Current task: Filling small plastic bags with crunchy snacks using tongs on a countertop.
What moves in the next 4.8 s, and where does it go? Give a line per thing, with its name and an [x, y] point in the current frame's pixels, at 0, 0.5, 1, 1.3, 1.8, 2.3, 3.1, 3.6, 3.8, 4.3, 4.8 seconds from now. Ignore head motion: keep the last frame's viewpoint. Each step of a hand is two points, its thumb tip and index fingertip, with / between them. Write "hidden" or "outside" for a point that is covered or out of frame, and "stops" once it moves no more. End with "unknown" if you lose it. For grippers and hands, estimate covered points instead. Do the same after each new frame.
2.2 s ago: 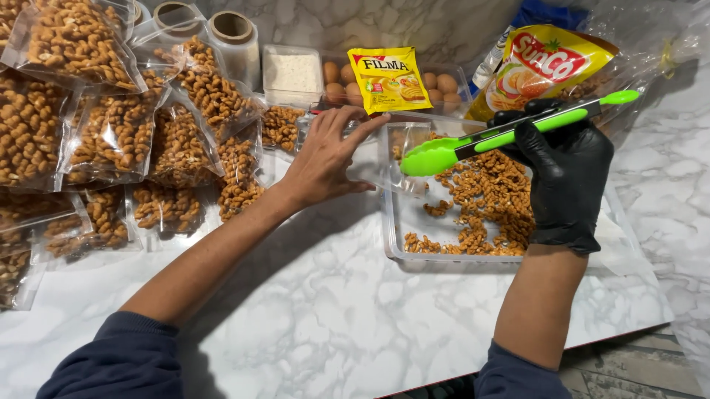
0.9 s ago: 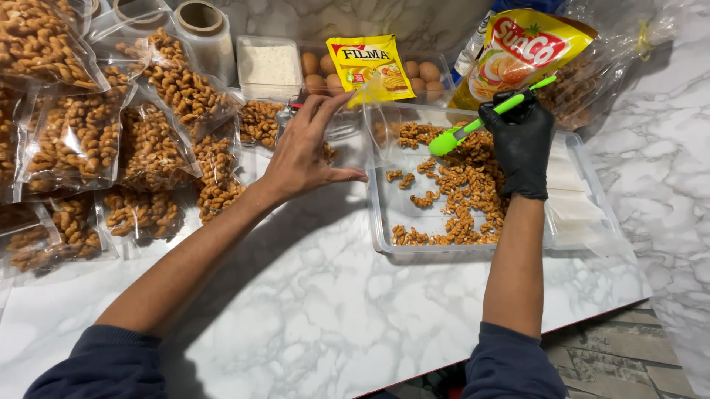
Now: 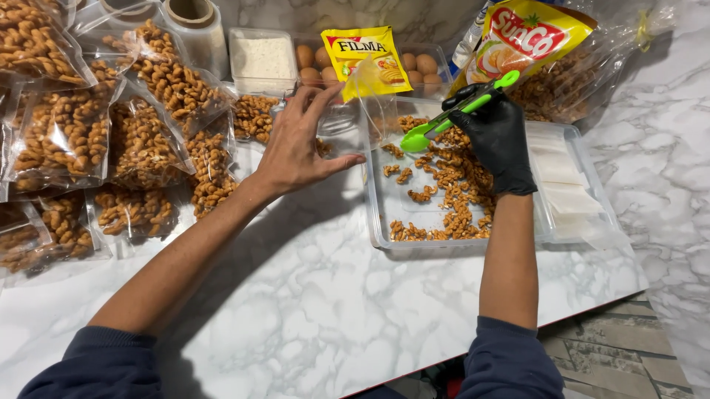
green-tipped metal tongs: [457, 113] [447, 117] [548, 111] [543, 115] [531, 95] [433, 110] [459, 120] [486, 111] [521, 106] [499, 118] [449, 136]
small clear plastic bag: [348, 120] [345, 113] [355, 128] [361, 130] [347, 120] [346, 119] [345, 121] [345, 125] [353, 132] [348, 125] [348, 127]
left hand: [359, 163]/[342, 82] [354, 156]/[337, 84] [352, 167]/[347, 92] [352, 171]/[351, 96] [355, 162]/[337, 85] [340, 156]/[337, 82] [341, 157]/[336, 82] [350, 165]/[340, 87] [348, 173]/[346, 94] [349, 163]/[339, 86] [341, 164]/[341, 93]
right hand: [443, 113]/[460, 91] [436, 116]/[450, 96] [547, 112]/[575, 92] [525, 113]/[560, 95] [539, 91]/[564, 69] [415, 115]/[429, 96] [447, 118]/[462, 97] [480, 100]/[493, 90] [522, 97]/[540, 87] [487, 118]/[504, 101] [436, 140]/[444, 116]

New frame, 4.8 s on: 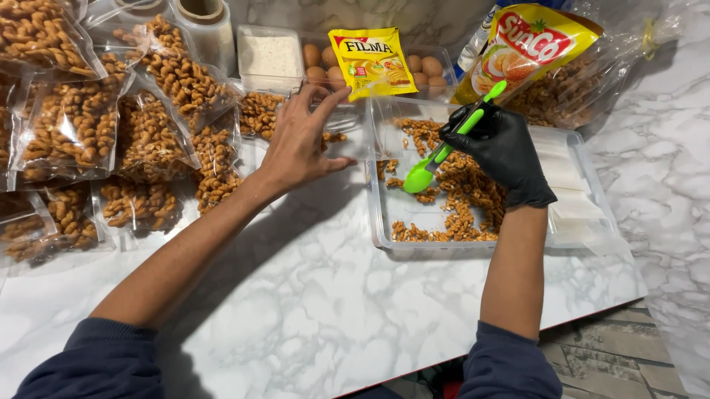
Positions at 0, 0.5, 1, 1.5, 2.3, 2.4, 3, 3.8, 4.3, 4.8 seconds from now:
green-tipped metal tongs: [455, 137] [444, 137] [544, 116] [464, 132] [441, 141] [448, 138] [520, 123] [464, 150] [529, 127] [525, 122]
small clear plastic bag: [355, 126] [355, 127] [359, 139] [356, 135] [354, 136] [355, 136] [361, 143] [347, 116] [363, 144] [372, 156]
left hand: [347, 163]/[349, 92] [349, 165]/[349, 95] [355, 179]/[358, 103] [346, 171]/[353, 98] [344, 172]/[352, 101] [344, 173]/[352, 100] [354, 180]/[358, 106] [363, 148]/[335, 73] [365, 176]/[358, 106] [373, 192]/[372, 125]
right hand: [441, 141]/[450, 118] [432, 140]/[442, 118] [538, 114]/[559, 102] [447, 139]/[458, 113] [426, 151]/[433, 124] [433, 150]/[442, 122] [500, 135]/[530, 101] [455, 160]/[455, 143] [527, 132]/[546, 113] [519, 124]/[547, 95]

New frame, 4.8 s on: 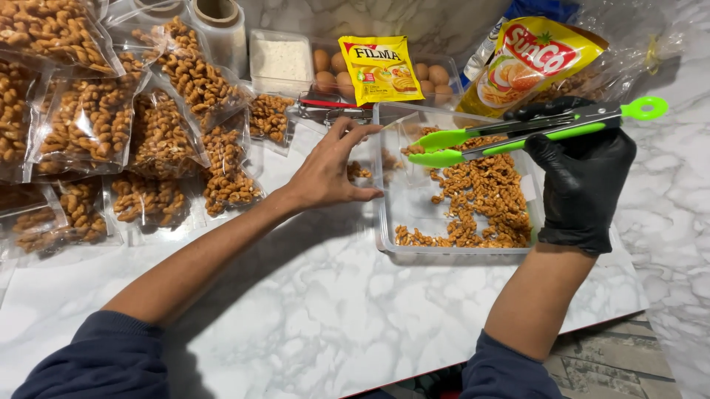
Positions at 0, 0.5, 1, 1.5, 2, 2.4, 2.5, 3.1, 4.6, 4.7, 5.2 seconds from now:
green-tipped metal tongs: [532, 132] [531, 134] [497, 151] [471, 148] [519, 136] [561, 126] [554, 122] [481, 111] [583, 116] [573, 119] [554, 123]
small clear plastic bag: [379, 161] [355, 116] [350, 114] [367, 136] [374, 144] [386, 155] [387, 155] [364, 122] [375, 148] [377, 149] [380, 153]
left hand: [379, 196]/[381, 130] [373, 152]/[347, 79] [376, 141]/[337, 75] [376, 170]/[351, 98] [377, 178]/[360, 108] [377, 191]/[379, 118] [376, 192]/[380, 117] [377, 156]/[347, 84] [367, 186]/[365, 112] [368, 188]/[368, 113] [370, 190]/[371, 113]
right hand: [526, 133]/[554, 106] [520, 130]/[543, 121] [487, 153]/[493, 135] [458, 146]/[470, 127] [508, 130]/[525, 121] [575, 121]/[600, 105] [550, 120]/[580, 98] [478, 100]/[494, 91] [589, 115]/[621, 96] [564, 119]/[604, 99] [555, 118]/[574, 105]

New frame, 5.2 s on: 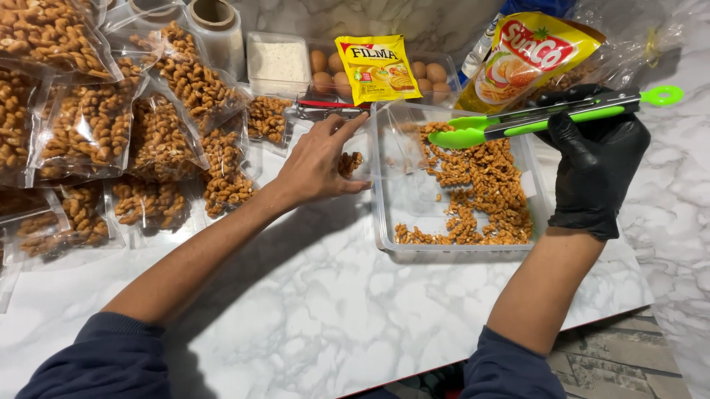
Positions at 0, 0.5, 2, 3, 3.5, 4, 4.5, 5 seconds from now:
green-tipped metal tongs: [549, 117] [526, 119] [487, 123] [488, 127] [500, 119] [537, 112] [446, 127] [534, 120]
small clear plastic bag: [377, 152] [378, 154] [377, 151] [366, 141] [368, 147] [360, 136] [359, 130] [378, 152]
left hand: [368, 188]/[367, 112] [366, 191]/[372, 118] [371, 186]/[370, 119] [378, 177]/[363, 108] [376, 184]/[363, 111] [378, 171]/[358, 102] [377, 169]/[354, 95] [381, 189]/[372, 119]
right hand: [550, 112]/[570, 99] [535, 104]/[542, 98] [489, 113]/[499, 102] [476, 116]/[502, 107] [492, 109]/[504, 100] [550, 102]/[565, 96] [432, 122]/[454, 106] [520, 114]/[549, 97]

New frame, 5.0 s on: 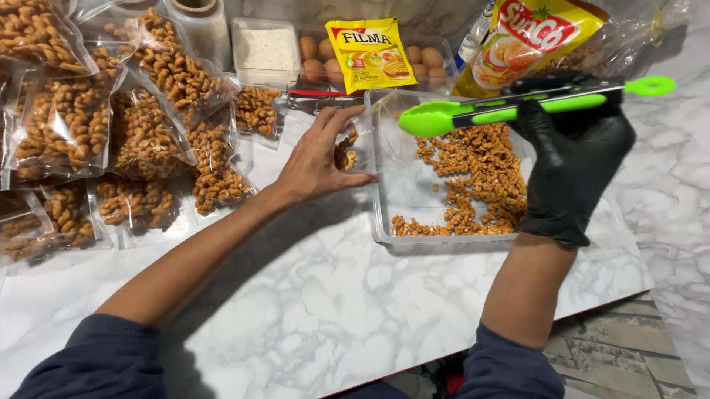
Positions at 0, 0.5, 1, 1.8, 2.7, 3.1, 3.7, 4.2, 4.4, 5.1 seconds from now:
green-tipped metal tongs: [532, 106] [499, 147] [468, 173] [408, 151] [497, 64] [495, 134] [410, 135] [472, 102] [483, 72] [450, 175]
left hand: [376, 182]/[364, 108] [374, 170]/[355, 97] [372, 178]/[360, 100] [373, 178]/[358, 97] [373, 194]/[364, 121] [369, 182]/[356, 108] [363, 177]/[352, 102] [360, 187]/[353, 114] stops
right hand: [518, 100]/[548, 80] [499, 140]/[501, 125] [468, 153]/[476, 155] [407, 128]/[409, 127] [516, 31]/[519, 30] [512, 104]/[503, 103] [408, 113]/[412, 116] [492, 79]/[482, 74] [502, 42]/[501, 42] [451, 154]/[458, 154]

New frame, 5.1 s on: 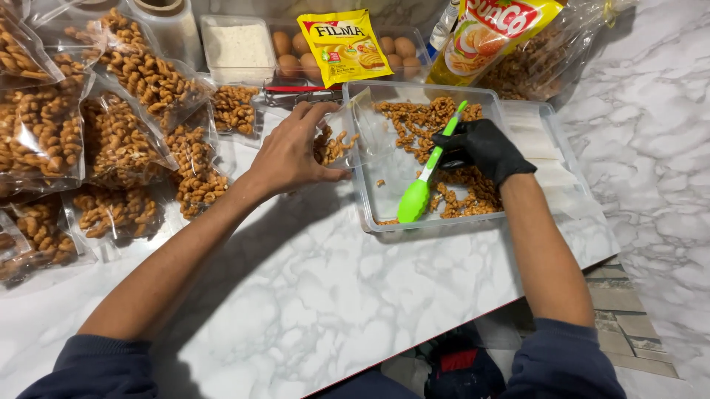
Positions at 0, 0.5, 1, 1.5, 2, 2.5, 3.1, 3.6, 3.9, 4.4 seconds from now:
green-tipped metal tongs: [433, 161] [402, 151] [472, 83] [473, 62] [481, 129] [435, 154] [423, 187] [412, 186] stops
small clear plastic bag: [343, 140] [342, 139] [351, 149] [347, 140] [303, 95] [307, 103] [319, 116] [352, 142] [340, 137] [345, 173]
left hand: [344, 181]/[337, 108] [344, 181]/[337, 108] [350, 191]/[344, 118] [351, 181]/[343, 111] [341, 120]/[302, 70] [350, 120]/[310, 64] [357, 145]/[326, 73] [367, 180]/[361, 105] [362, 170]/[358, 114] [344, 208]/[361, 171]
right hand: [431, 141]/[437, 140] [403, 129]/[407, 132] [492, 53]/[489, 50] [498, 26]/[495, 36] [482, 113]/[503, 102] [440, 166]/[463, 143] [438, 216]/[457, 212] [375, 177]/[385, 150] [350, 167]/[357, 137] [382, 144]/[363, 122]

